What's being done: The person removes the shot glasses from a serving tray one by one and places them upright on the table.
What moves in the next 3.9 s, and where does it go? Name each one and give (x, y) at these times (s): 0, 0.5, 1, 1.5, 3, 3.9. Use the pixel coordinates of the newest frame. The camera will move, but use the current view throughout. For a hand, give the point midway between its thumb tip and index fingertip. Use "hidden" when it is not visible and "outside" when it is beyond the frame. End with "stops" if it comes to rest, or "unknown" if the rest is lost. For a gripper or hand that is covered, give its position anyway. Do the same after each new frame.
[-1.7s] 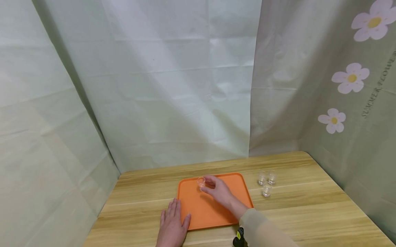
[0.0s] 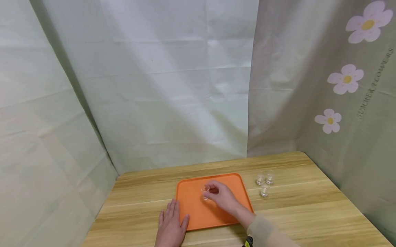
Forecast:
clear shot glass: (205, 193) (214, 193) (229, 194) (246, 198) (278, 189) (277, 188)
right hand: (197, 192) (206, 192) (220, 192) (237, 196) (272, 186) (270, 184)

